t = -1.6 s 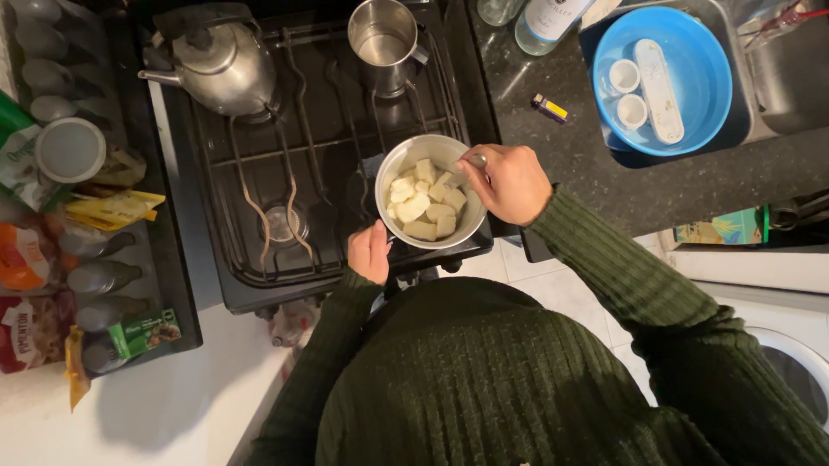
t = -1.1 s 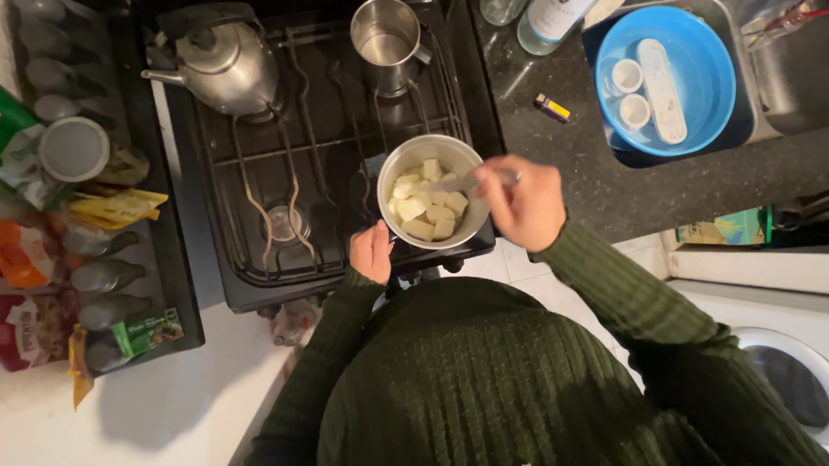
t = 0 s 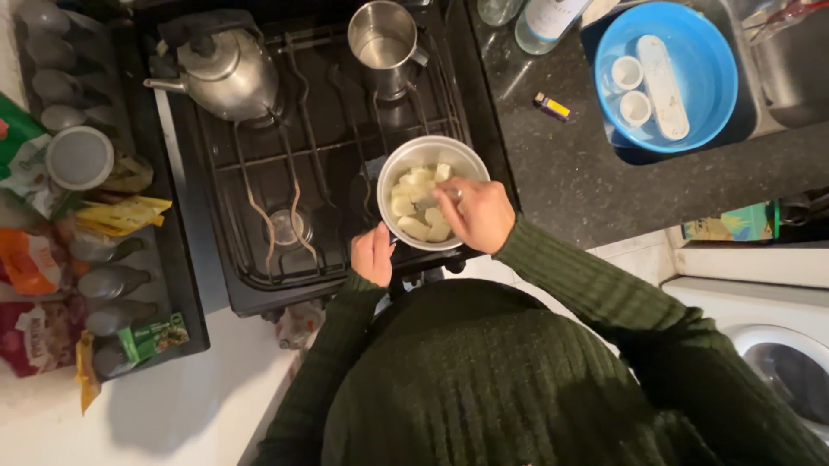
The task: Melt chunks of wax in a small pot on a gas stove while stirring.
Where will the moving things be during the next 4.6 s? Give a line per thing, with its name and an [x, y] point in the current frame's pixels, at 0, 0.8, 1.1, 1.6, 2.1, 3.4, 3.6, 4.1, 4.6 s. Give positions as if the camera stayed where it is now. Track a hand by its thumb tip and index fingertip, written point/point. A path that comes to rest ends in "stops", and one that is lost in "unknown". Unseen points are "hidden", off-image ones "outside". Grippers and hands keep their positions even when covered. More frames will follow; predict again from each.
metal table knife: [437, 198] [464, 213] [479, 196] [467, 205] [485, 181] [476, 177] [479, 182] [435, 210] [430, 208]
right hand: [437, 195]/[440, 195] [460, 214]/[459, 211] [479, 200]/[475, 199] [461, 210]/[458, 208] [490, 176]/[495, 190] [486, 153]/[488, 162] [489, 182]/[488, 190] [444, 220]/[441, 216] [428, 216]/[428, 210]

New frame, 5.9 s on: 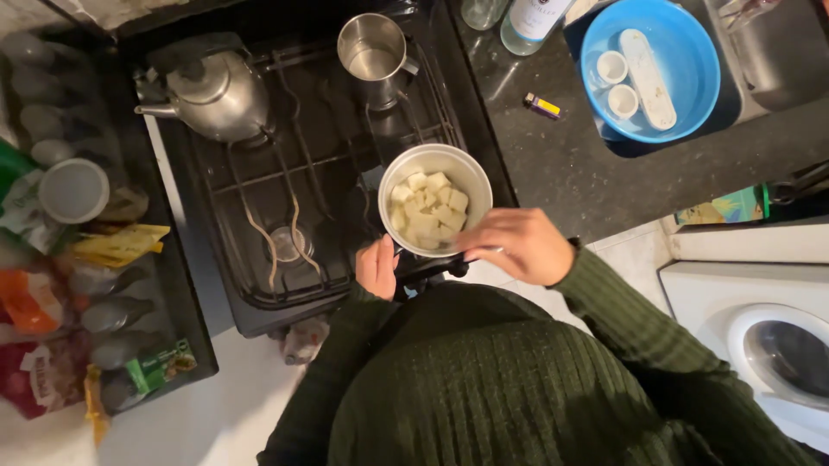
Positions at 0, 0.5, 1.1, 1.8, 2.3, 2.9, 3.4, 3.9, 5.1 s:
metal table knife: [466, 246] [441, 228] [475, 231] [465, 183] [472, 202] [474, 230] [467, 217] [464, 205] [455, 189]
left hand: [388, 240]/[393, 269] [399, 241]/[390, 229] [396, 245]/[385, 235] [400, 245]/[397, 245] [398, 247]/[385, 236] stops
right hand: [468, 253]/[462, 248] [448, 237]/[442, 232] [481, 240]/[483, 236] [473, 194]/[471, 192] [477, 213]/[485, 214] [479, 228]/[476, 224] [471, 216]/[474, 210] [471, 214]/[466, 207] [450, 190]/[451, 184]

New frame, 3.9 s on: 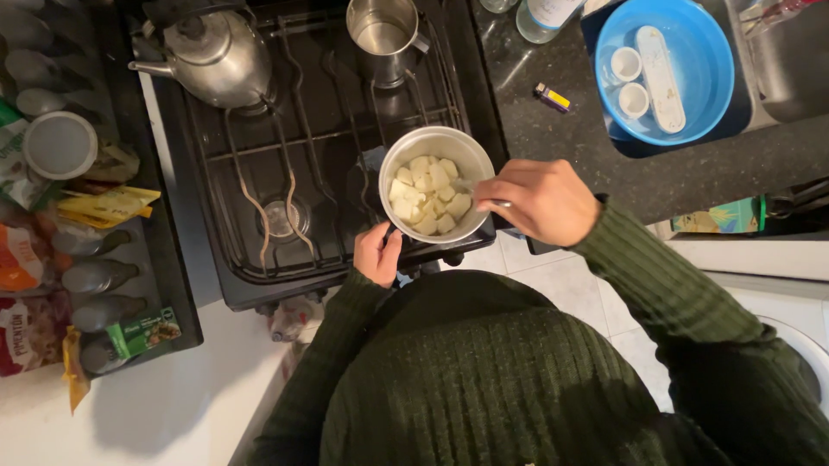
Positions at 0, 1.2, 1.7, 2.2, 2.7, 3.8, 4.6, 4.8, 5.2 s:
metal table knife: [477, 193] [469, 175] [480, 182] [482, 175] [477, 178] [467, 165] [470, 202] [470, 199] [480, 181]
right hand: [483, 203]/[477, 196] [464, 176]/[465, 171] [478, 179]/[477, 174] [477, 172]/[477, 169] [472, 173]/[469, 169] [457, 167]/[478, 156] [468, 208]/[472, 203] [469, 202]/[470, 195] [474, 177]/[478, 172]

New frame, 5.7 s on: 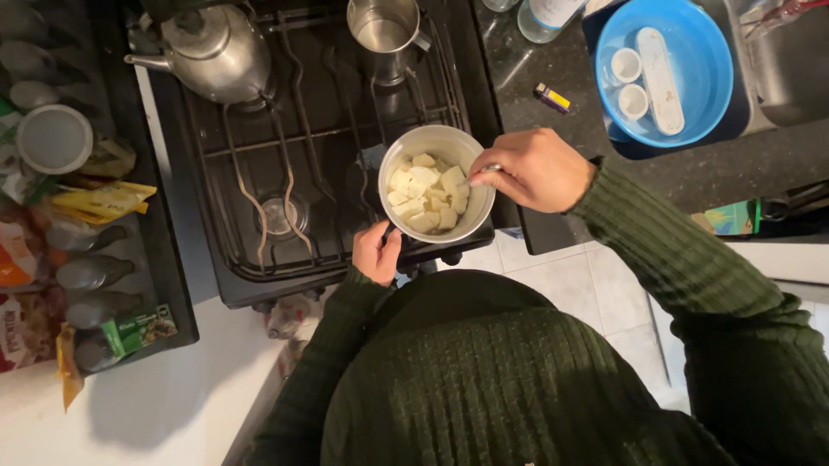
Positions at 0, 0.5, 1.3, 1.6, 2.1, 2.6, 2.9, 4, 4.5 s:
metal table knife: [479, 173] [473, 174] [484, 178] [459, 179] [489, 175] [469, 155] [455, 154] [463, 155] [463, 158]
left hand: [403, 232]/[391, 221] [401, 231]/[391, 223] [399, 235]/[398, 239] [407, 233]/[396, 223] [401, 232]/[398, 243] [404, 231]/[394, 223] [405, 232]/[397, 224] [405, 233]/[396, 225] [404, 233]/[400, 238]
right hand: [476, 179]/[478, 173] [470, 180]/[471, 174] [490, 162]/[492, 167] [463, 192]/[463, 190] [497, 181]/[493, 173] [462, 158]/[463, 152] [451, 153]/[453, 150] [463, 149]/[465, 147] [463, 157]/[462, 154]

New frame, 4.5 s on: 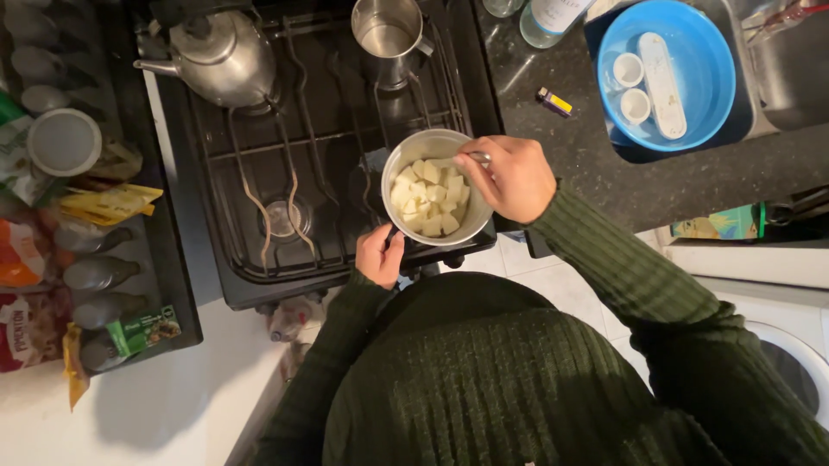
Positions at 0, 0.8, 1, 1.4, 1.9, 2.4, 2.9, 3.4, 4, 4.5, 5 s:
metal table knife: [462, 159] [473, 183] [475, 193] [470, 187] [481, 174] [473, 176] [462, 149] [474, 175] [479, 178] [469, 190] [478, 180]
left hand: [404, 234]/[400, 239] [402, 237]/[400, 244] [403, 233]/[396, 233] [400, 234]/[398, 243] [406, 234]/[395, 225] [403, 234]/[401, 234] [400, 234]/[398, 231] [404, 234]/[392, 223] [402, 234]/[400, 234] [402, 236]/[401, 240] [402, 237]/[400, 246]
right hand: [462, 158]/[461, 155] [470, 184]/[467, 178] [475, 193]/[474, 188] [468, 190]/[467, 185] [480, 172]/[478, 167] [465, 176]/[464, 172] [472, 133]/[473, 142] [474, 173]/[475, 169] [479, 179]/[481, 174] [466, 193]/[468, 187] [476, 182]/[477, 178]

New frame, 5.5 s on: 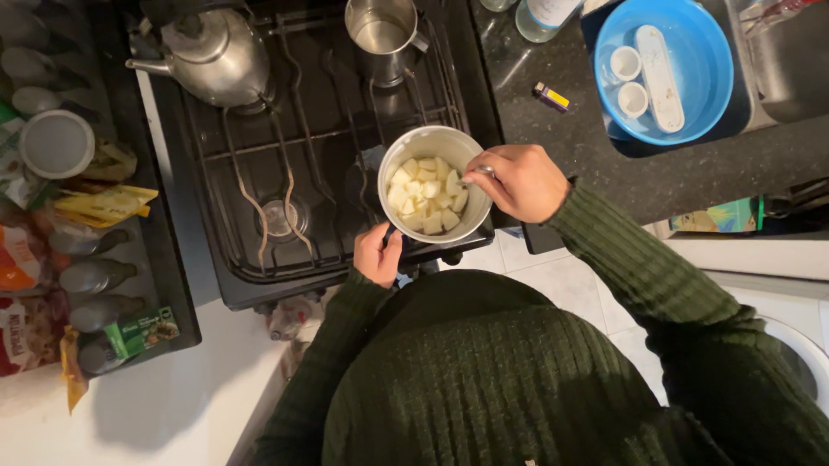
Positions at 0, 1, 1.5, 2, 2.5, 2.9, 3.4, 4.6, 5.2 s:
metal table knife: [473, 176] [473, 179] [473, 186] [485, 189] [482, 201] [465, 177] [486, 195] [444, 194] [474, 176]
left hand: [401, 233]/[399, 244] [404, 235]/[396, 227] [403, 237]/[391, 226] [406, 234]/[399, 228] [404, 234]/[403, 240] [403, 234]/[391, 224] [397, 238]/[399, 223] [404, 232]/[399, 237] [404, 234]/[397, 230]
right hand: [470, 177]/[470, 172] [470, 178]/[473, 177] [466, 184]/[476, 186] [484, 189]/[483, 189] [480, 206]/[479, 204] [474, 191]/[471, 186] [489, 198]/[488, 194] [443, 195]/[443, 194] [470, 178]/[466, 172]

